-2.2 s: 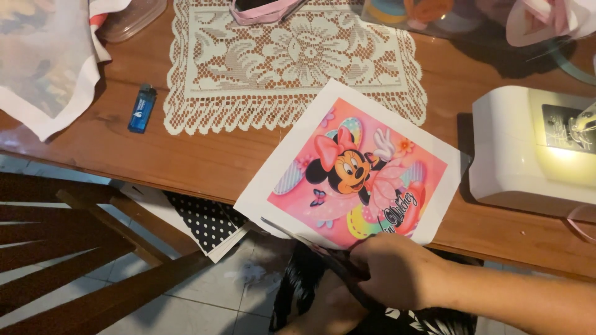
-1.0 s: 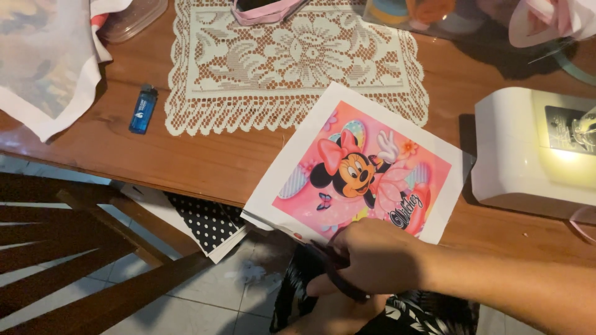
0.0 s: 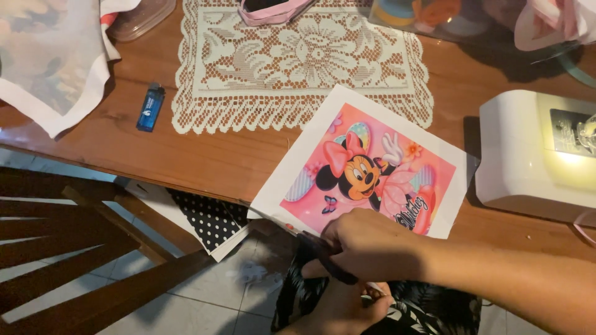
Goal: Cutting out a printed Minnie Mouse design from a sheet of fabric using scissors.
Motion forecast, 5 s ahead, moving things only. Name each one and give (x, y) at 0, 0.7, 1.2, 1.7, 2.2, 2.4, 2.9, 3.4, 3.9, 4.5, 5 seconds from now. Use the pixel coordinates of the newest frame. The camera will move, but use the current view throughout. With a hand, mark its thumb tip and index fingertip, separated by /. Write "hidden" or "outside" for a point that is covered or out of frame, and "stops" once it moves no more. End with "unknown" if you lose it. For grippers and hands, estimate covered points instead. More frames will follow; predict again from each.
Minnie Mouse printed fabric square: (363, 179) (364, 183) (356, 162) (358, 148) (363, 151) (357, 148) (330, 142) (354, 143) (352, 147) (352, 150) (351, 153)
black-handled scissors: (304, 237) (293, 244) (332, 112) (382, 96) (381, 110) (367, 118) (374, 118) (429, 298) (389, 286) stops
left hand: (384, 296)/(383, 302) (368, 299)/(367, 293) (258, 284)/(251, 272) (261, 233)/(265, 224) (278, 237)/(277, 221) (260, 215)/(267, 220) (304, 226)/(314, 236) (342, 241)/(346, 252) (350, 252)/(346, 267) (352, 255)/(353, 265) (357, 264)/(355, 270)
right hand: (305, 274)/(345, 263) (314, 273)/(338, 254) (353, 142)/(364, 114) (378, 137)/(409, 110) (399, 137)/(408, 122) (384, 141)/(400, 130) (372, 156)/(399, 135) outside/(458, 326) (392, 327)/(418, 318) (397, 330)/(431, 328) (399, 327)/(432, 324)

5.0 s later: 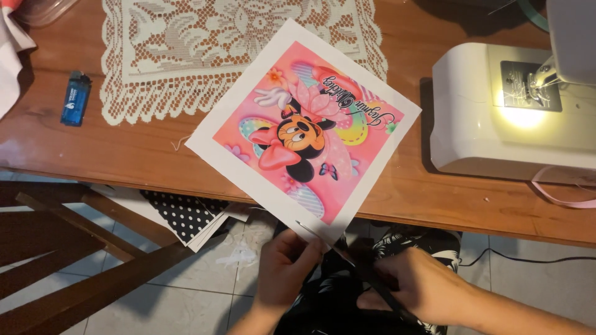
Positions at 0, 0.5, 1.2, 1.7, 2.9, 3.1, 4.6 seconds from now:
Minnie Mouse printed fabric square: (305, 130) (304, 136) (301, 138) (302, 142) (298, 153) (301, 155) (280, 156)
black-handled scissors: (355, 265) (350, 263) (347, 261) (347, 262) (336, 260) (339, 260) (318, 251)
left hand: (320, 244)/(319, 250) (326, 252)/(326, 253) (310, 245)/(310, 245) (317, 248)/(318, 252) (330, 263)/(334, 258) (332, 264)/(333, 257) (346, 268)/(349, 267)
right hand: (362, 302)/(394, 296) (356, 301)/(385, 295) (351, 302)/(384, 292) (352, 300)/(388, 290) (342, 306)/(384, 282) (347, 298)/(384, 282) (321, 291)/(365, 268)

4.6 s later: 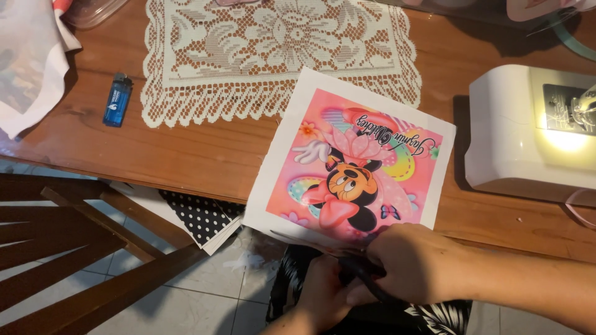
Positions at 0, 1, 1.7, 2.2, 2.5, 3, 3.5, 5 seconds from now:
Minnie Mouse printed fabric square: (352, 168) (353, 167) (352, 168) (353, 170) (354, 170) (354, 170) (320, 145) (321, 138)
black-handled scissors: (346, 261) (326, 254) (315, 249) (307, 247) (303, 249) (299, 269) (308, 100) (355, 269)
left hand: (376, 279)/(377, 277) (368, 285)/(370, 275) (360, 280)/(365, 268) (356, 276)/(366, 267) (354, 272)/(366, 264) (318, 272)/(322, 259) (265, 238)/(262, 222) (320, 242)/(321, 253)
right hand: (350, 301)/(395, 280) (330, 301)/(376, 273) (329, 282)/(352, 261) (330, 279)/(354, 261) (323, 281)/(352, 260) (321, 303)/(339, 263) (328, 127)/(342, 97) (357, 317)/(390, 301)

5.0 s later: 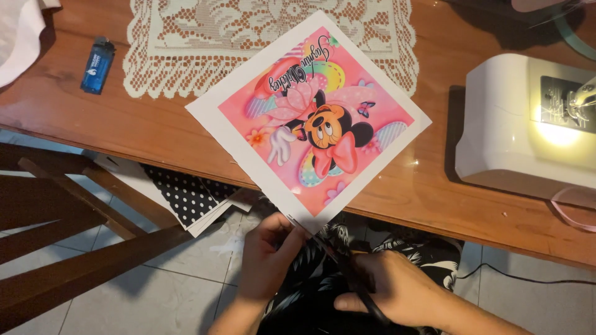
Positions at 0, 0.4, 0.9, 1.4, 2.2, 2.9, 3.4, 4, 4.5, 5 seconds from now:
Minnie Mouse printed fabric square: (311, 121) (312, 120) (313, 125) (313, 129) (318, 137) (319, 141) (318, 144) (321, 144) (318, 148) (323, 151)
black-handled scissors: (337, 257) (338, 256) (339, 257) (340, 256) (341, 258) (339, 253) (336, 252) (328, 246) (317, 243) (312, 239)
left hand: (303, 228)/(303, 238) (304, 229)/(303, 238) (309, 236)/(306, 242) (317, 240)/(311, 253) (324, 252)/(316, 261) (329, 256)/(329, 255) (330, 258)/(330, 256) (339, 261)/(341, 260) (345, 278)/(348, 267) (348, 274)/(354, 260)
right hand: (335, 304)/(369, 290) (339, 302)/(377, 294) (338, 307)/(376, 294) (338, 304)/(375, 291) (338, 302)/(373, 289) (342, 292)/(382, 283) (340, 291)/(373, 283) (329, 290)/(363, 277) (321, 289)/(363, 269) (313, 286)/(358, 270)

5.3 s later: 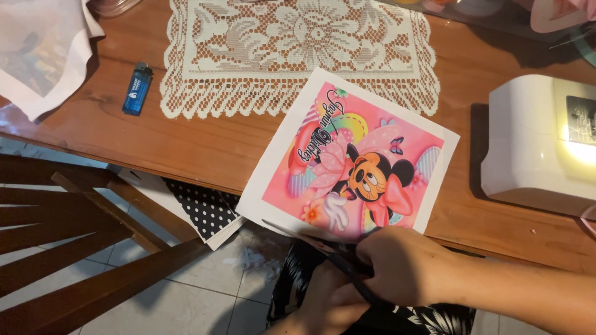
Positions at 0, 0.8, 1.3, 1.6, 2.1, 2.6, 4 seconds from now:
Minnie Mouse printed fabric square: (350, 168) (351, 167) (351, 167) (352, 166) (352, 167) (352, 169) (320, 137)
black-handled scissors: (333, 252) (323, 245) (315, 238) (306, 235) (297, 231) (291, 233) (442, 257)
left hand: (375, 292)/(379, 278) (373, 288)/(377, 276) (365, 285)/(368, 268) (375, 283)/(370, 258) (372, 285)/(378, 284) (375, 288)/(379, 286) (304, 234)/(310, 235)
right hand: (336, 300)/(382, 283) (322, 283)/(367, 269) (311, 279)/(360, 264) (302, 280)/(347, 261) (293, 271)/(341, 253) (291, 272)/(334, 252) (435, 296)/(436, 271)

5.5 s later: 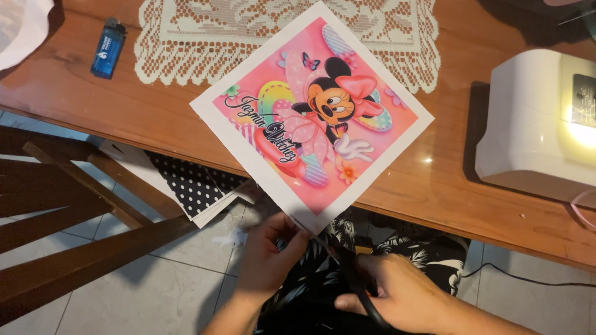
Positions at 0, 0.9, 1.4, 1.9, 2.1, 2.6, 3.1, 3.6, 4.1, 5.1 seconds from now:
Minnie Mouse printed fabric square: (314, 115) (315, 121) (317, 126) (318, 131) (320, 133) (321, 136) (322, 139) (323, 140) (324, 143) hidden
black-handled scissors: (338, 254) (337, 252) (339, 252) (342, 251) (341, 249) (340, 246) (336, 245) (331, 242) (325, 239) (314, 230)
left hand: (308, 231)/(306, 235) (315, 237)/(306, 249) (320, 244)/(307, 255) (327, 249)/(318, 253) (328, 253)/(329, 247) (333, 256)/(335, 249) (337, 258)/(342, 252) (347, 258)/(350, 261) (352, 278)/(358, 254) unknown
right hand: (336, 301)/(368, 292) (338, 299)/(371, 291) (340, 295)/(372, 288) (341, 292)/(378, 286) (337, 296)/(375, 284) (337, 292)/(376, 279) (334, 290)/(364, 280) (330, 284)/(366, 268) (332, 283)/(367, 264) (320, 273)/(360, 254)

